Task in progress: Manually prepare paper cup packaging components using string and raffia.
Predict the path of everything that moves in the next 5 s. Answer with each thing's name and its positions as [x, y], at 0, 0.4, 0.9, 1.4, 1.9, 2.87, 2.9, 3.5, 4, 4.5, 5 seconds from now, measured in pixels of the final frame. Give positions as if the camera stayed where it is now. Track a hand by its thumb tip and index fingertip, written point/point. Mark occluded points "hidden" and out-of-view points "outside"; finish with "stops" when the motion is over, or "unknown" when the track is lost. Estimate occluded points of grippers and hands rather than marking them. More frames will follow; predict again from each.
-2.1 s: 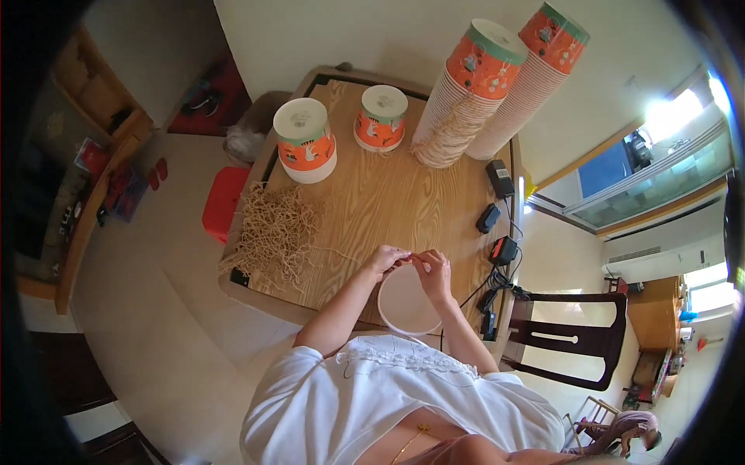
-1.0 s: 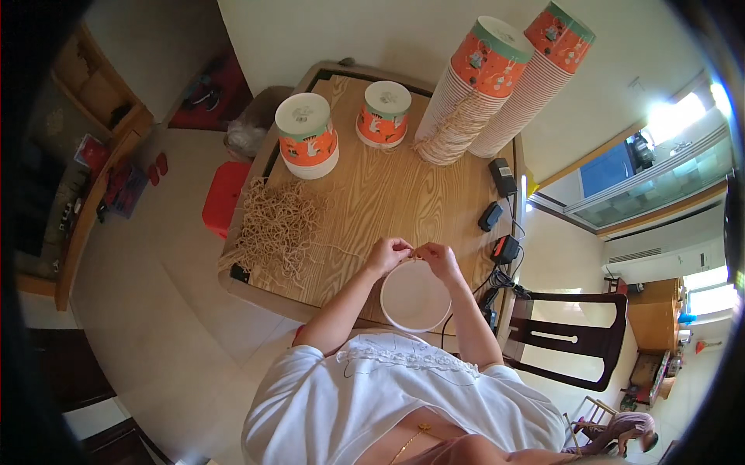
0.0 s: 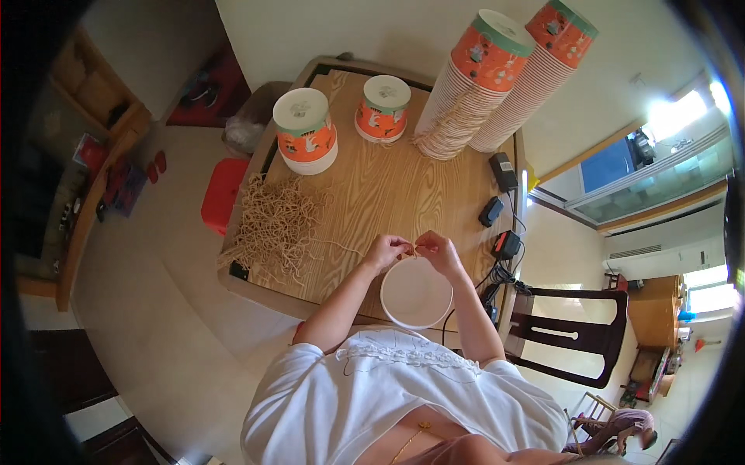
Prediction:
left hand: [408, 246]/[410, 246] [403, 242]/[405, 245] [402, 248]/[403, 249] [400, 256]/[401, 255] [406, 257]/[408, 256] [406, 245]/[405, 244] [407, 244]/[406, 244] [402, 245]/[404, 246] [408, 243]/[406, 242] [410, 243]/[407, 243] [400, 240]/[397, 239]
right hand: [417, 248]/[418, 246] [416, 247]/[417, 246] [412, 257]/[414, 263] [416, 258]/[415, 261] [417, 258]/[416, 261] [420, 248]/[417, 253] [421, 246]/[417, 251] [416, 241]/[411, 251] [414, 242]/[409, 249] [414, 246]/[414, 254] [411, 252]/[411, 261]

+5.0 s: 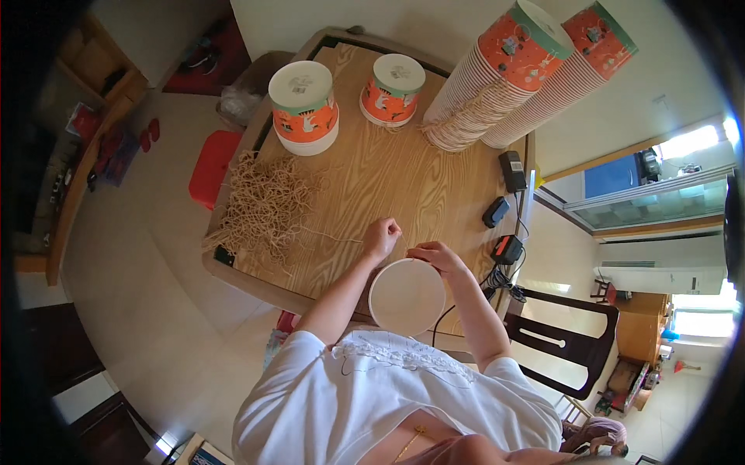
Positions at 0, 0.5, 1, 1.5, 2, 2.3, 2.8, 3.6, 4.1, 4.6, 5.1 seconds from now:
orange paper cup with white interior: [407, 296] [403, 300] [401, 297] [401, 303] [397, 304] [399, 302] [414, 273] [402, 259] [379, 279] stops
piece of tan paper string: [403, 243] [410, 247] [405, 245] [410, 258] [403, 264] [404, 262] [400, 255] [345, 276] [394, 254] [396, 270] [410, 272]
left hand: [399, 233]/[395, 232] [408, 247]/[409, 245] [400, 240]/[400, 237] [405, 264]/[410, 255] [397, 257]/[401, 257] [398, 254]/[399, 256] [345, 240]/[357, 235] [286, 227]/[289, 224] [397, 261]/[396, 258] [401, 278]/[395, 275] [409, 277]/[409, 275]
right hand: [410, 250]/[409, 258] [411, 251]/[410, 258] [409, 256]/[411, 262] [416, 262]/[413, 264] [408, 262]/[406, 267] [408, 263]/[407, 269] [456, 268]/[453, 272] [434, 276]/[446, 243] [399, 259]/[399, 250] [409, 267]/[409, 265] [416, 276]/[415, 276]

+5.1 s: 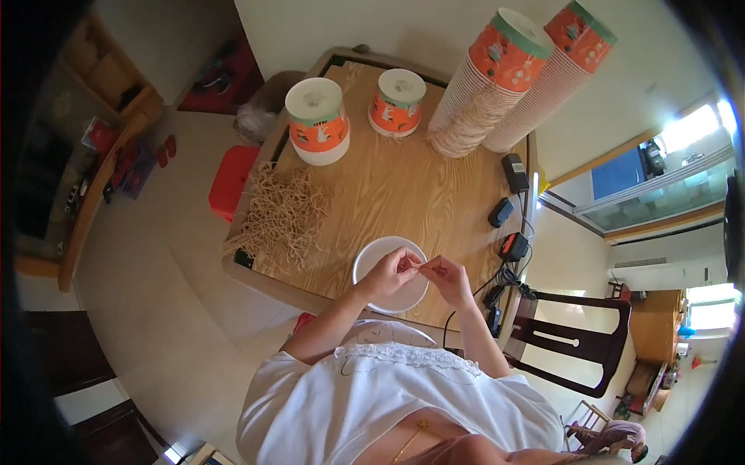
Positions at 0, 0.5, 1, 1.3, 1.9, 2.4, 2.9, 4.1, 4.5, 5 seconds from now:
piece of tan paper string: [419, 266] [422, 260] [421, 260] [411, 252] stops
left hand: [418, 270]/[417, 269] [419, 265]/[418, 265] [416, 262]/[416, 262] [403, 253]/[402, 255] stops
right hand: [425, 270]/[424, 270] [428, 262]/[427, 268] [429, 256]/[429, 259] [419, 259]/[421, 248] [420, 256]/[414, 250] stops

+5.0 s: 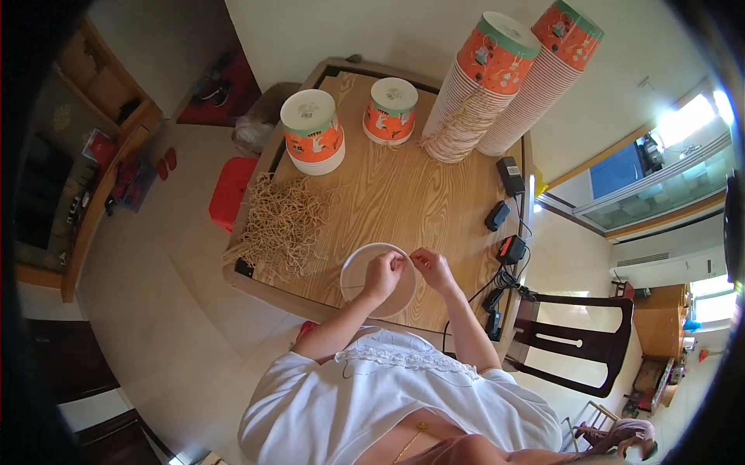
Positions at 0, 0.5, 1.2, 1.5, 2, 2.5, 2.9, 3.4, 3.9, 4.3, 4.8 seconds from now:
orange paper cup with white interior: [378, 280] [409, 289] [422, 297] [422, 297] [420, 295] [421, 297] [419, 303] stops
right hand: [415, 261]/[412, 257] [416, 245]/[416, 244] [414, 243]/[413, 241] [411, 247]/[409, 246] [411, 249]/[411, 249] [412, 250]/[416, 250] [412, 258]/[414, 257] [418, 258]/[418, 259] [420, 262]/[421, 262] stops

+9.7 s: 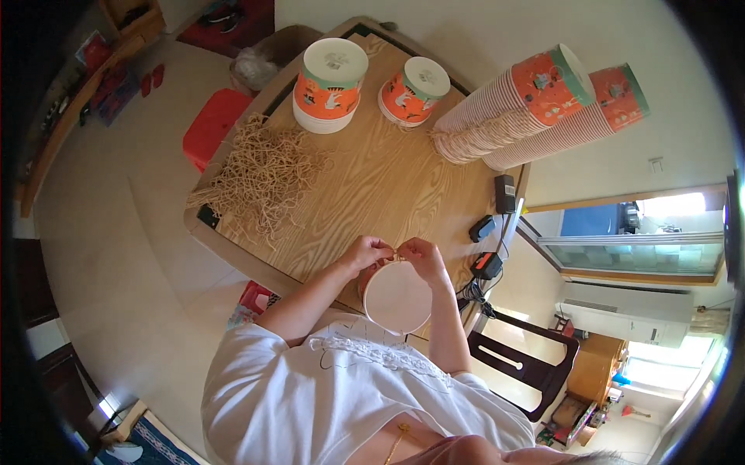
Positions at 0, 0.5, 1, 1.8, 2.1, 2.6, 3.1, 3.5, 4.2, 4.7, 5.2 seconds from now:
piece of tan paper string: [396, 255] [395, 255] [397, 254] [396, 250] [395, 252] [398, 251] [397, 250] [411, 241] [401, 244] [404, 234] [407, 240]
right hand: [402, 250]/[400, 250] [401, 254]/[400, 254] [402, 254]/[403, 250] [401, 253]/[402, 248] [403, 248]/[401, 248] [404, 248]/[403, 245] [412, 237]/[409, 240] [423, 226]/[420, 221] [403, 244]/[400, 240] [417, 235]/[416, 227] [416, 237]/[416, 233]

